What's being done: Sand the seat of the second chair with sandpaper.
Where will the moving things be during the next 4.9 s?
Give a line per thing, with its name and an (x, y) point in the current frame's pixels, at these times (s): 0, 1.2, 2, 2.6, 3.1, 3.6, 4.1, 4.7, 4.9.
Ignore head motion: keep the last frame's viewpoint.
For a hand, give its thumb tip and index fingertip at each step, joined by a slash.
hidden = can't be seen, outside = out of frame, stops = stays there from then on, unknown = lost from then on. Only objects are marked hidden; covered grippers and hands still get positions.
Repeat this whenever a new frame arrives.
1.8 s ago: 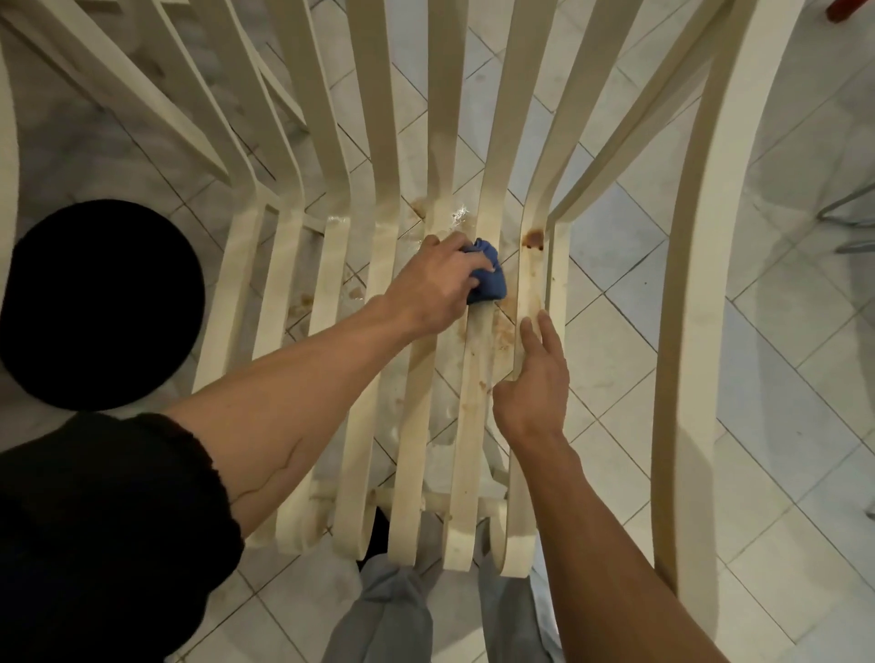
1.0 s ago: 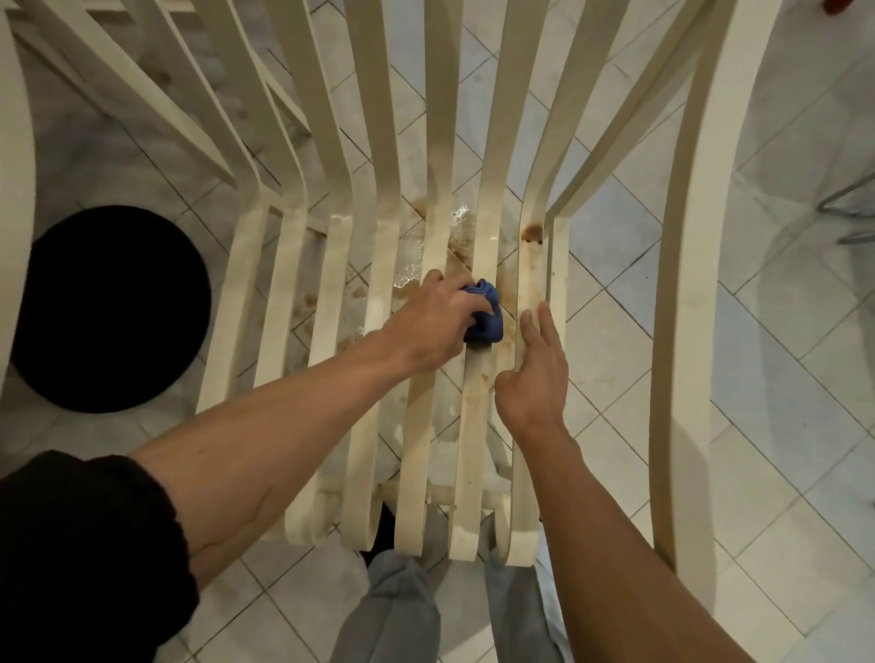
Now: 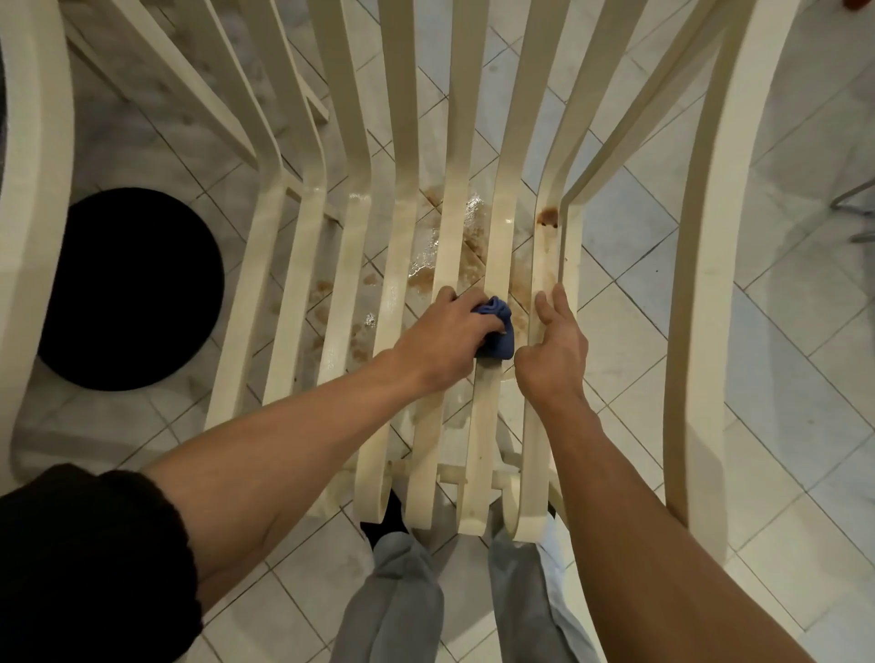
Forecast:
crumpled blue sanding cloth: (494, 329) (484, 427) (481, 484) (471, 530) (467, 434) (537, 235) (553, 197) (554, 236) (554, 230)
left hand: (476, 335)/(503, 325) (472, 426)/(497, 417) (473, 489)/(494, 475) (444, 582)/(475, 546) (464, 446)/(471, 421) (526, 247)/(535, 230) (542, 205)/(553, 195) (546, 241)/(557, 234) (545, 227)/(557, 222)
right hand: (532, 357)/(548, 295) (534, 352)/(541, 290) (527, 356)/(540, 291) (527, 363)/(541, 296) (644, 217)/(617, 161) (703, 213)/(742, 113) (696, 225)/(730, 125) (692, 225)/(731, 119) (696, 223)/(736, 116)

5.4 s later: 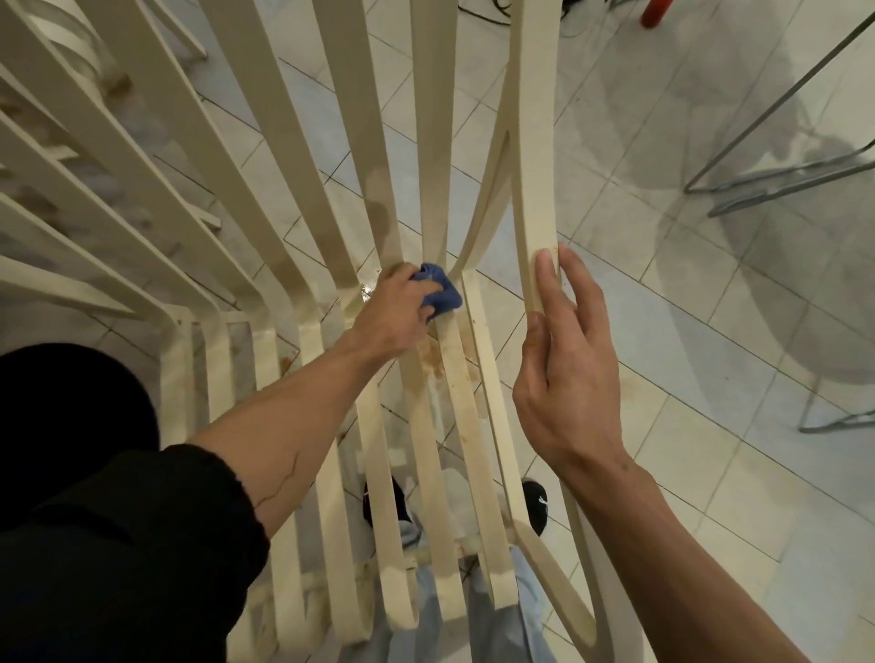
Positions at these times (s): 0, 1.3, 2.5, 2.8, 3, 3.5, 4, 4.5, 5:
crumpled blue sanding cloth: (436, 291) (454, 368) (465, 404) (472, 433) (464, 404) (471, 441) (475, 461) (478, 474) (500, 576)
left hand: (425, 303)/(432, 294) (445, 382)/(461, 366) (452, 419)/(470, 401) (460, 446)/(477, 428) (457, 413)/(465, 397) (466, 451)/(473, 429) (473, 470)/(478, 451) (473, 484)/(481, 462) (492, 592)/(504, 562)

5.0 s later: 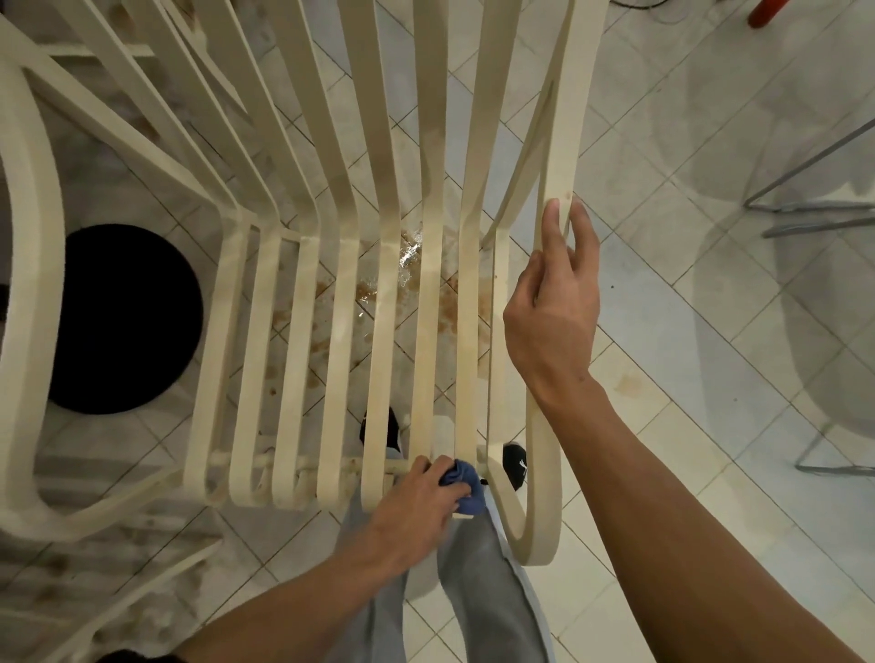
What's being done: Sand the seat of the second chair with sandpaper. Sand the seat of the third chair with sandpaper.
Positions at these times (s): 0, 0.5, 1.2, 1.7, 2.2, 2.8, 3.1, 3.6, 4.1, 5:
crumpled blue sanding cloth: (463, 487) (396, 478) (464, 484) (448, 535) (372, 535) outside outside hidden outside hidden
left hand: (453, 496)/(470, 478) (393, 503)/(396, 480) (460, 499)/(468, 478) (443, 543)/(452, 518) (371, 539)/(364, 509) outside outside unknown
right hand: (540, 256)/(559, 195) (530, 308)/(519, 253) (533, 314)/(513, 266) (530, 320)/(508, 277) (470, 443)/(452, 412) outside outside unknown

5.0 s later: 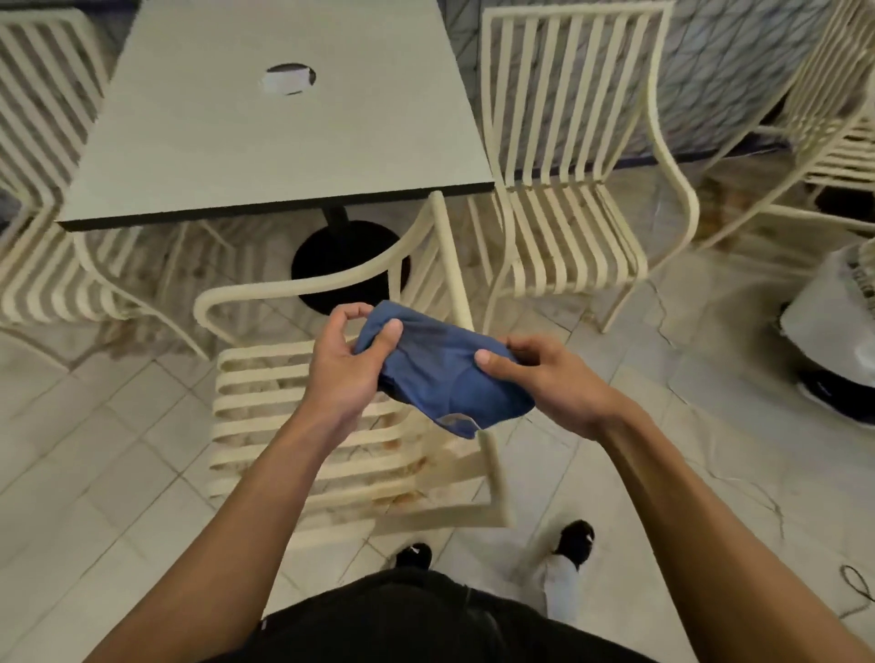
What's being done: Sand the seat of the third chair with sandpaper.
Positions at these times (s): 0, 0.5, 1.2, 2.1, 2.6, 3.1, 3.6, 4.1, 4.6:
crumpled blue sanding cloth: (440, 369) (634, 300) (633, 128) (556, 124) (533, 141) (508, 164) (492, 182) stops
left hand: (395, 319)/(379, 310) (589, 270)/(571, 266) (621, 120)/(621, 124) (546, 123)/(544, 131) (509, 121)/(530, 139) (493, 138)/(488, 156) (495, 140)/(487, 157) stops
right hand: (477, 352)/(472, 366) (647, 273)/(639, 282) (647, 106)/(626, 111) (561, 124)/(554, 123) (531, 148)/(521, 132) (508, 162)/(500, 156) (498, 178)/(486, 179) stops

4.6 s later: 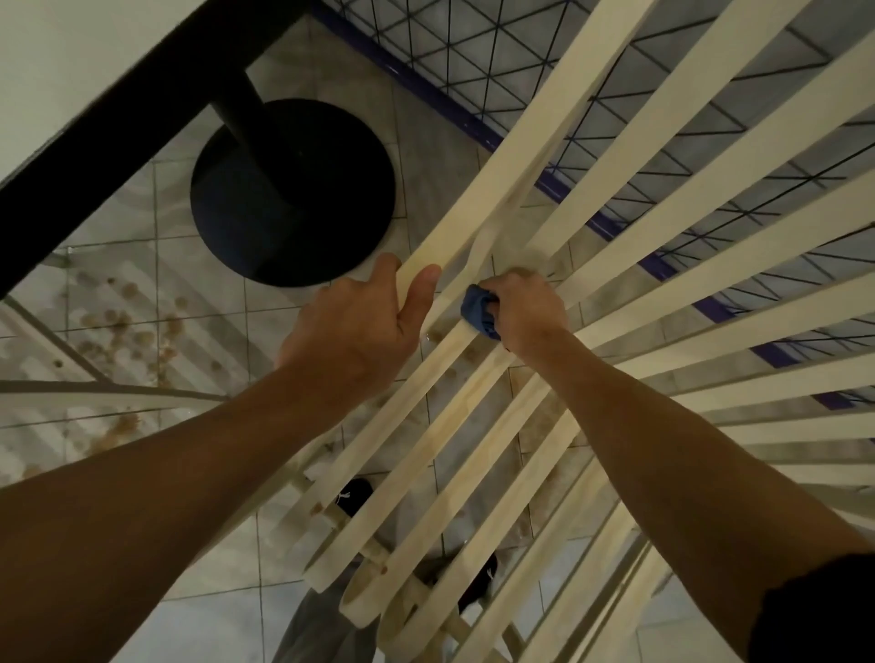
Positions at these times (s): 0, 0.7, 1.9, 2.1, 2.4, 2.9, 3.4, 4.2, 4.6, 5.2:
crumpled blue sanding cloth: (480, 310) (465, 314) (452, 340) (462, 313) (449, 342) (446, 339) (441, 345) (428, 358) (426, 359) (421, 370)
left hand: (434, 274)/(403, 279) (437, 274)/(404, 278) (436, 277)/(400, 277) (436, 276)/(402, 276) (436, 276)/(400, 276) (434, 275)/(400, 279) (435, 274)/(399, 279) (388, 287)/(379, 334) (321, 361)/(282, 434) (319, 371)/(269, 421)
right hand: (496, 309)/(481, 292) (479, 303)/(470, 293) (466, 330)/(444, 316) (479, 306)/(463, 288) (464, 336)/(442, 317) (457, 334)/(437, 316) (447, 343)/(427, 320) (443, 366)/(427, 329) (439, 365)/(425, 334) (434, 374)/(430, 342)

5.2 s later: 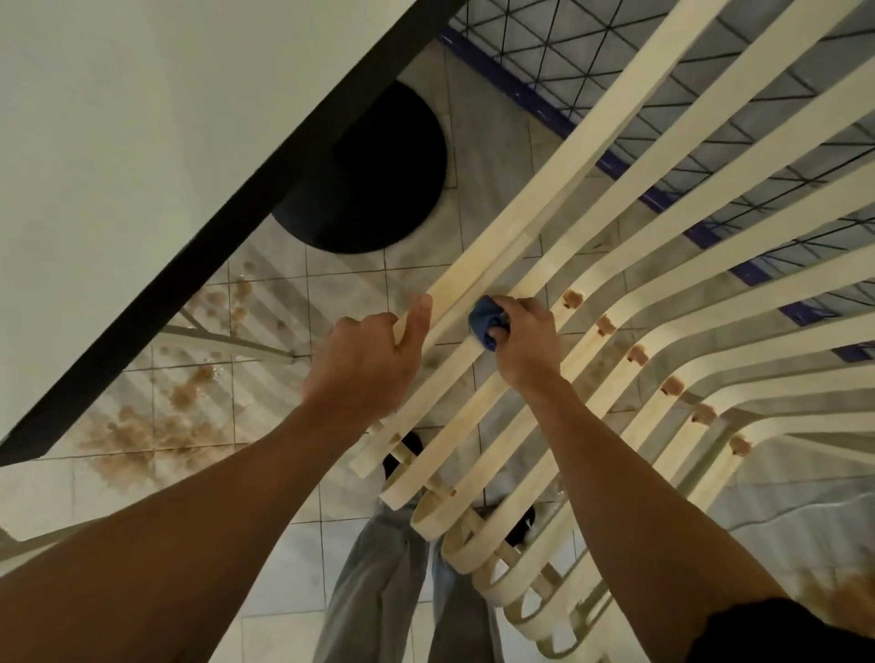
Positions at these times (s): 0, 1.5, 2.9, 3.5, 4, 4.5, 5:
crumpled blue sanding cloth: (488, 323) (443, 378) (422, 400) (418, 400) (513, 283) (609, 311) (588, 291)
left hand: (433, 302)/(379, 348) (425, 301)/(399, 350) (427, 303)/(399, 342) (423, 301)/(399, 352) (430, 310)/(407, 347) (469, 262)/(438, 290) (527, 217)/(485, 241)
right hand: (501, 326)/(496, 298) (458, 372)/(430, 348) (434, 395)/(426, 366) (416, 400)/(416, 369) (529, 287)/(519, 275) (620, 311)/(618, 290) (605, 304)/(597, 276)

